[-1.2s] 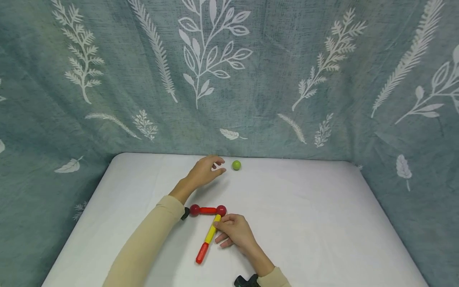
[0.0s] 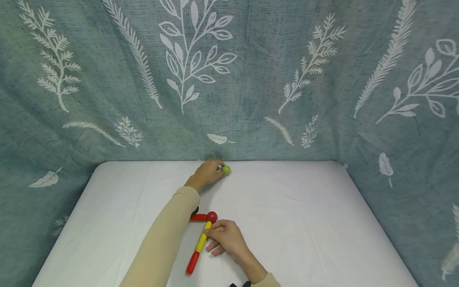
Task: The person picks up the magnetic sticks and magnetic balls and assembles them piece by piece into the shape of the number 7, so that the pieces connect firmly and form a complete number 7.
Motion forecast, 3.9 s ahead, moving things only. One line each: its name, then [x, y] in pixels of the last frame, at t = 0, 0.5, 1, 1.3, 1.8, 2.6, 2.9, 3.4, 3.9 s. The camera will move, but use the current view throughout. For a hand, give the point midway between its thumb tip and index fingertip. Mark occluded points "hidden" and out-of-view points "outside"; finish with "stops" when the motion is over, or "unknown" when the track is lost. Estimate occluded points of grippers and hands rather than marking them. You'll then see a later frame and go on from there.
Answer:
green magnetic ball: [226, 170] [223, 174] [199, 213] [185, 237] [174, 282] [182, 279] stops
left hand: [231, 168] [228, 175] [205, 211] [193, 235] [180, 278] [188, 276] [188, 276] [189, 230] [195, 211]

